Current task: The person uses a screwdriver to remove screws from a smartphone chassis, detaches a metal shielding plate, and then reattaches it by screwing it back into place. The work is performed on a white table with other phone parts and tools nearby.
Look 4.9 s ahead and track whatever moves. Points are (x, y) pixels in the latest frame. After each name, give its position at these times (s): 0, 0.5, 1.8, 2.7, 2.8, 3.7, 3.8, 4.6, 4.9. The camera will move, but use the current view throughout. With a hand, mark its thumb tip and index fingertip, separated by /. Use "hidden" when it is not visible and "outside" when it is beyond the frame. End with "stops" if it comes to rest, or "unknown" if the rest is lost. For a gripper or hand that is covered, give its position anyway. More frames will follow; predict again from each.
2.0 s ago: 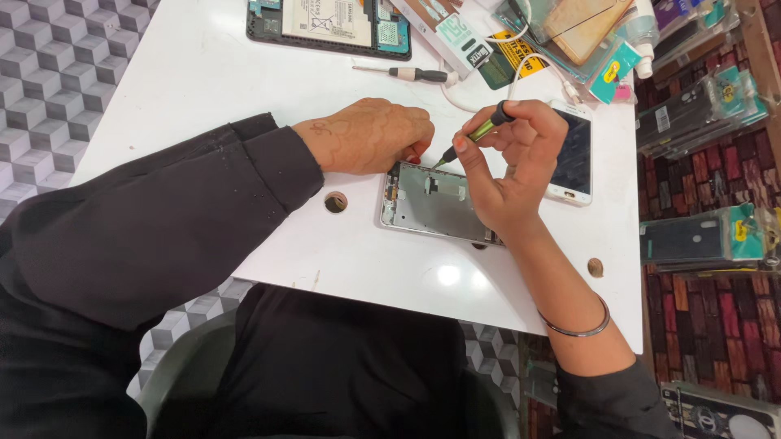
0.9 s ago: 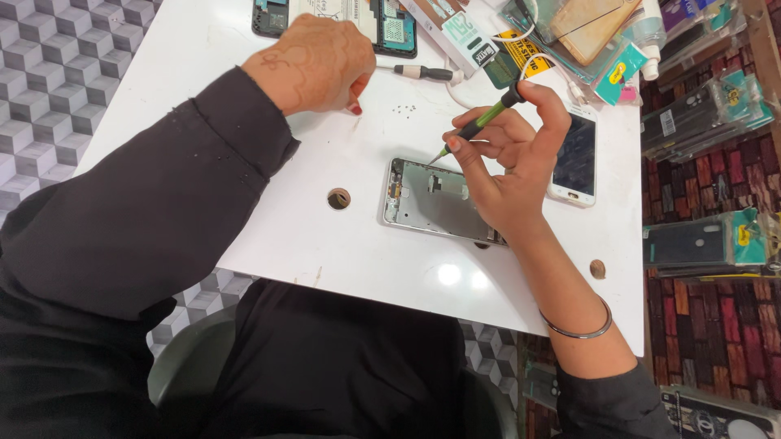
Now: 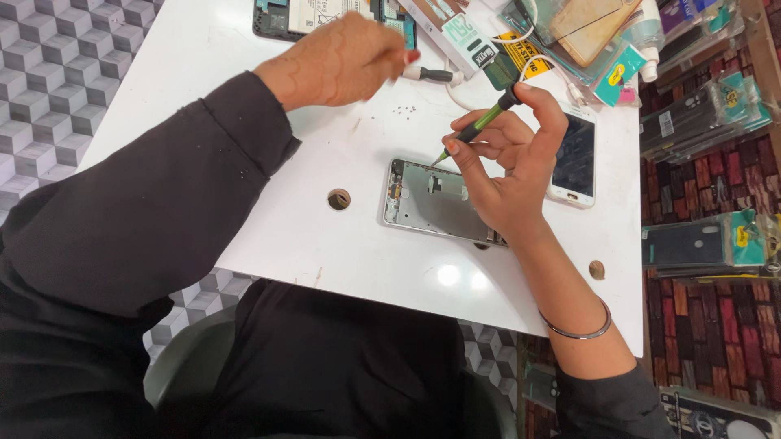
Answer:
green and black screwdriver: (478, 126) (478, 125) (459, 131) (448, 135) (448, 135) (456, 139) (457, 138) (465, 135) (466, 134)
left hand: (399, 63)/(377, 76) (394, 90)/(394, 112) (440, 65)/(434, 0) (447, 83)/(426, 84) (448, 80)/(426, 84) (383, 166)/(394, 156) (383, 175)/(390, 162) (391, 182)/(384, 166) (395, 177)/(389, 162)
right hand: (456, 142)/(518, 99) (456, 142)/(517, 97) (436, 149)/(492, 107) (427, 153)/(480, 113) (426, 154)/(478, 115) (432, 155)/(493, 119) (433, 156)/(490, 117) (439, 154)/(495, 106) (442, 153)/(498, 106)

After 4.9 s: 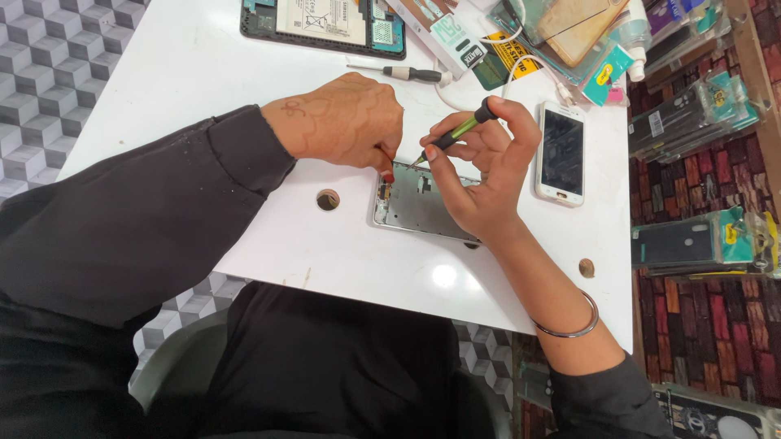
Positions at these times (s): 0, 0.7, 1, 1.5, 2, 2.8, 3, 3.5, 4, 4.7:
left hand: (388, 175)/(382, 160) (389, 179)/(373, 161) (395, 179)/(359, 170) (396, 178)/(351, 169) (385, 176)/(375, 165) (397, 167)/(379, 158) (387, 154)/(382, 157) (388, 151)/(385, 157) (392, 151)/(388, 159) (388, 157)/(388, 164)
right hand: (434, 150)/(489, 104) (436, 149)/(492, 102) (437, 147)/(493, 102) (435, 147)/(492, 101) (431, 151)/(486, 102) (424, 154)/(489, 107) (441, 143)/(516, 109) (437, 146)/(503, 112) (430, 149)/(493, 110) (440, 149)/(501, 108)

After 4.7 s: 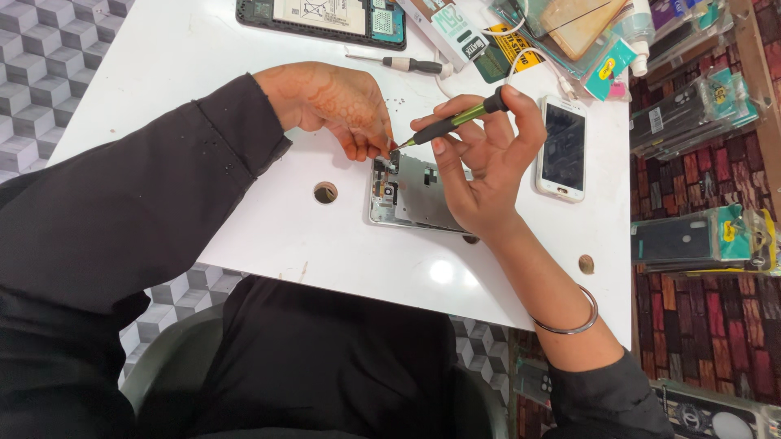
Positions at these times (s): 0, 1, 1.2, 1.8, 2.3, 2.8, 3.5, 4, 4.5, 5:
green and black screwdriver: (454, 121) (447, 127) (446, 128) (453, 127) (450, 128) (475, 120) (485, 113) (457, 102) (442, 117) (466, 148)
metal shielding plate: (437, 194) (437, 195) (436, 194) (438, 194) (437, 194) (437, 195) (433, 193) (420, 169) (411, 152) (430, 179)
left hand: (385, 149)/(385, 157) (385, 149)/(387, 156) (385, 149)/(385, 156) (388, 150)/(383, 158) (382, 153)/(381, 159) (393, 164)/(381, 162) (391, 162)/(374, 161) (387, 128)/(374, 127) (375, 114)/(375, 108) (391, 133)/(379, 128)
right hand: (439, 140)/(501, 97) (426, 149)/(492, 106) (431, 145)/(493, 106) (437, 142)/(501, 105) (430, 146)/(493, 111) (450, 135)/(532, 104) (457, 129)/(440, 125) (400, 173)/(429, 112) (397, 190)/(431, 127) (427, 170)/(446, 167)

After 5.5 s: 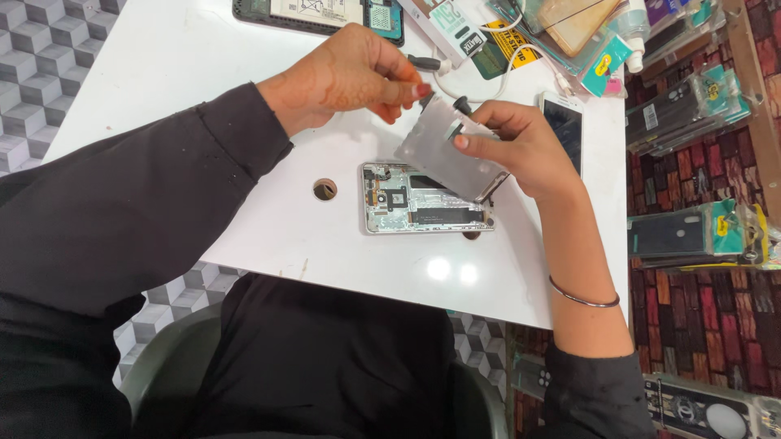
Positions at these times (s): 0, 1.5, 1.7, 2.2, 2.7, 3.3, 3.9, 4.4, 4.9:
green and black screwdriver: (470, 112) (475, 96) (478, 96) (482, 95) (487, 97) (535, 94) (590, 74) (516, 83) (492, 114)
metal shielding plate: (453, 149) (462, 110) (462, 110) (462, 107) (461, 108) (475, 95) (532, 107) (476, 113) (469, 134)
left hand: (424, 95)/(417, 92) (330, 107)/(313, 81) (297, 113)/(289, 80) (301, 125)/(300, 89) (337, 104)/(323, 76) (384, 67)/(379, 58) (411, 112)/(390, 94) (417, 217)/(410, 158) (388, 234)/(411, 167)
right hand: (458, 145)/(465, 139) (465, 116)/(476, 112) (465, 117)/(476, 112) (463, 114)/(479, 110) (463, 115)/(479, 113) (484, 100)/(514, 101) (577, 102)/(560, 103) (513, 90)/(514, 105) (499, 102)/(501, 115)

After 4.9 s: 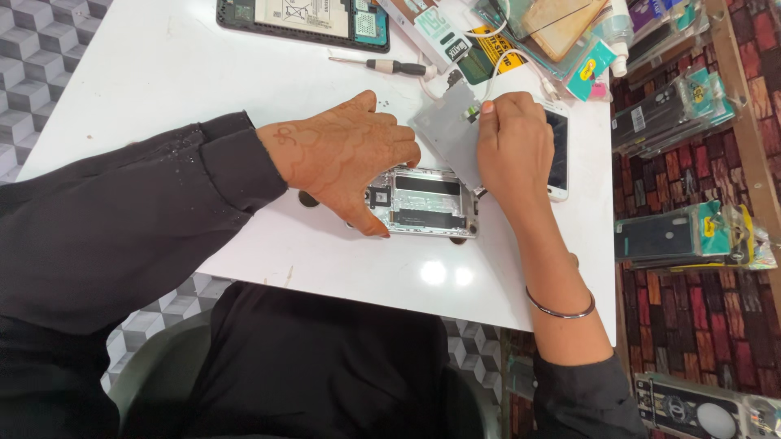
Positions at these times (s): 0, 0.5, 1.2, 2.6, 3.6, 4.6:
metal shielding plate: (458, 134) (498, 140) (495, 87) (411, 191) (410, 196) (412, 199)
left hand: (376, 237)/(399, 169) (366, 225)/(399, 169) (370, 224)/(403, 162) (342, 179)/(339, 140) (342, 184)/(335, 143) (343, 185)/(332, 144)
right hand: (487, 102)/(489, 114) (532, 77)/(481, 121) (492, 91)/(488, 82) (409, 240)/(401, 176) (398, 227)/(397, 183) (394, 226)/(407, 190)

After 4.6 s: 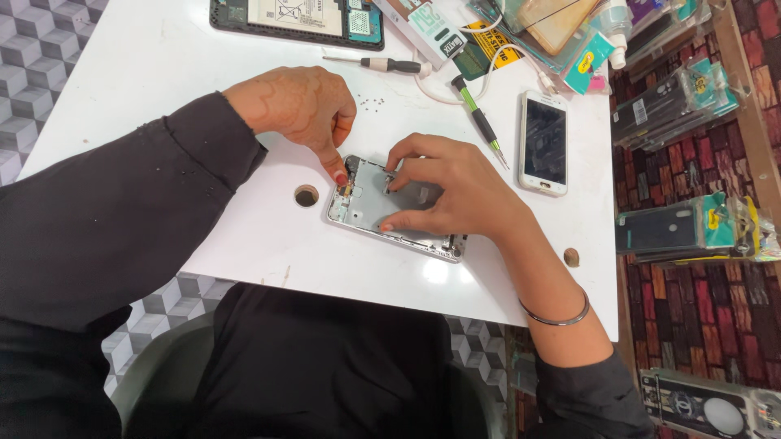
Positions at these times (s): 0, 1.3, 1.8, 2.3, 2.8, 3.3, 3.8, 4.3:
silver smartphone chassis: (400, 209) (392, 201) (395, 204) (397, 204) (398, 200) (397, 198) (396, 199) (401, 183)
metal shielding plate: (402, 202) (391, 193) (391, 192) (393, 196) (394, 197) (394, 196) (395, 199) (401, 177)
left hand: (335, 189)/(324, 148) (325, 190)/(348, 149) (326, 191)/(351, 147) (329, 191)/(349, 151) (331, 194)/(347, 152) (336, 194)/(348, 153) (354, 181)/(346, 154) (376, 135)/(367, 136)
right hand: (384, 230)/(397, 194) (392, 243)/(381, 173) (397, 196)/(386, 173) (404, 181)/(384, 177) (397, 192)/(385, 183) (391, 251)/(387, 186) (390, 248)/(379, 170) (389, 216)/(406, 136)

